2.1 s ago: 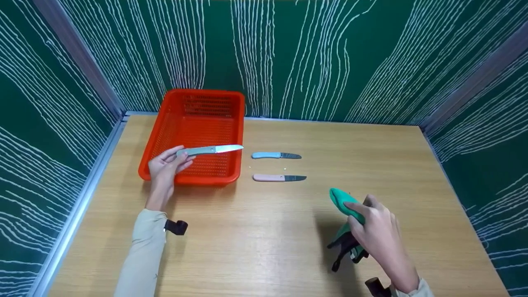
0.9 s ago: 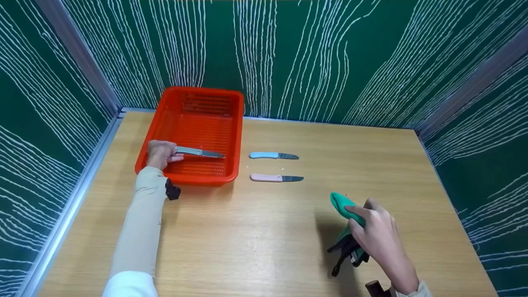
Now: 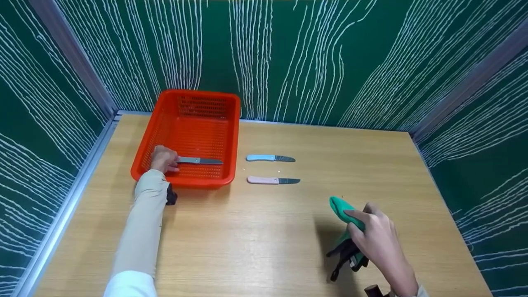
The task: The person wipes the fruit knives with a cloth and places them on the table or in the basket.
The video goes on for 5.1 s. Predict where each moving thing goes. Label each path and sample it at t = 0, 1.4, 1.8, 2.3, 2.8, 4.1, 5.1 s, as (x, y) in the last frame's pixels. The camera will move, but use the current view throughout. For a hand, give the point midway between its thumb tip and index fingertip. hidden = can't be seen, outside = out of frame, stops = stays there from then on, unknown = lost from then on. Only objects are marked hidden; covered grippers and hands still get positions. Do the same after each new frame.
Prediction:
left hand: (188, 155) (236, 145) (253, 154) (269, 162) (275, 173) (266, 176) (268, 179)

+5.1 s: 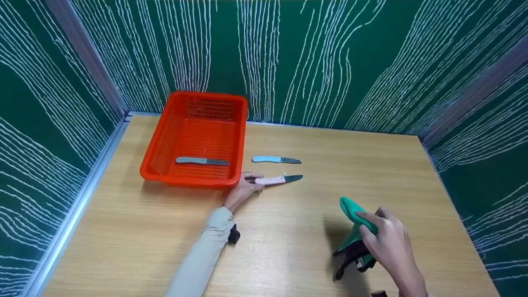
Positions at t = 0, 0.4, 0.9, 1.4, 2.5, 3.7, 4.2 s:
pink-handled fruit knife: (278, 180) (282, 183) (289, 188) (297, 195) (302, 209) (295, 213) (293, 215)
green cloth with black trim: (356, 230) (357, 229) (359, 227) (357, 224) (333, 217) (341, 224) (349, 223)
left hand: (274, 180) (278, 183) (282, 188) (284, 196) (287, 213) (276, 214) (275, 216)
right hand: (371, 216) (374, 217) (376, 216) (377, 215) (335, 219) (351, 219) (365, 216)

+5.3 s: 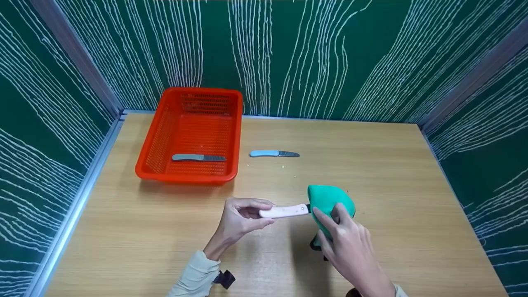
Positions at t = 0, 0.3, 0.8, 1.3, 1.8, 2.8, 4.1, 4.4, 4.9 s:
pink-handled fruit knife: (299, 210) (294, 209) (288, 208) (287, 206) (291, 205) (296, 207) (288, 204) (289, 204) (294, 203)
green cloth with black trim: (329, 210) (328, 213) (335, 218) (343, 217) (337, 214) (326, 209) (341, 216) (341, 214) (329, 214)
left hand: (281, 213) (277, 211) (270, 208) (269, 207) (274, 207) (280, 209) (271, 204) (272, 204) (278, 204)
right hand: (329, 217) (335, 215) (347, 213) (357, 209) (353, 206) (324, 215) (355, 207) (356, 204) (343, 207)

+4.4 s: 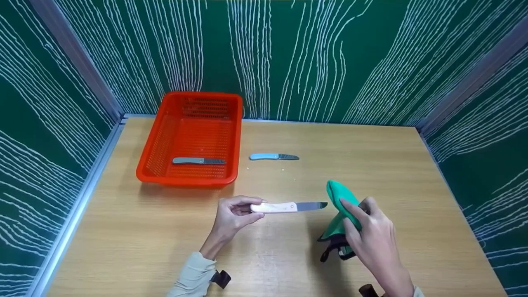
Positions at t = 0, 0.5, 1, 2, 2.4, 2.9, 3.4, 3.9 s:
green cloth with black trim: (341, 216) (328, 216) (324, 212) (330, 216) (341, 219) (341, 222) stops
right hand: (355, 207) (342, 209) (326, 216) (340, 212) (353, 212) stops

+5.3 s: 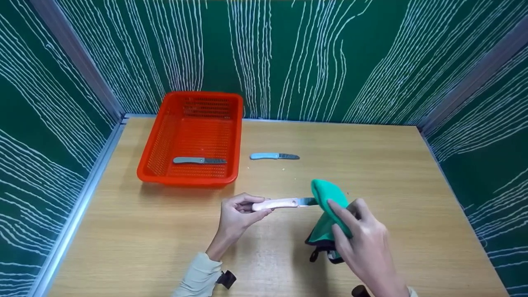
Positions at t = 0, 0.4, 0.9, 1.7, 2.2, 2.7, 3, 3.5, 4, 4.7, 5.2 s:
green cloth with black trim: (328, 217) (323, 213) (323, 210) (326, 217) (336, 218) (336, 216) (325, 217) (323, 212) (323, 217) (341, 219) (333, 216)
right hand: (343, 210) (321, 216) (318, 216) (336, 214) (350, 208) (351, 206) (339, 209) (322, 215) (334, 212) (355, 208) (347, 208)

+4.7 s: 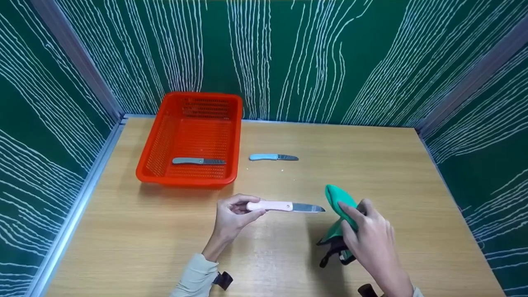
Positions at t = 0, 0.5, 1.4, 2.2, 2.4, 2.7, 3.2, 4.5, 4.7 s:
pink-handled fruit knife: (285, 206) (289, 205) (292, 207) (286, 204) (286, 203) (289, 204) (294, 205) (284, 202) (277, 196)
green cloth with black trim: (339, 219) (331, 217) (324, 212) (332, 219) (337, 217) (339, 217) (322, 218) (334, 220) (337, 223)
left hand: (272, 204) (276, 206) (278, 207) (272, 205) (272, 205) (275, 205) (279, 205) (269, 201) (263, 195)
right hand: (354, 209) (346, 209) (322, 217) (345, 210) (352, 208) (355, 207) (333, 211) (345, 212) (350, 212)

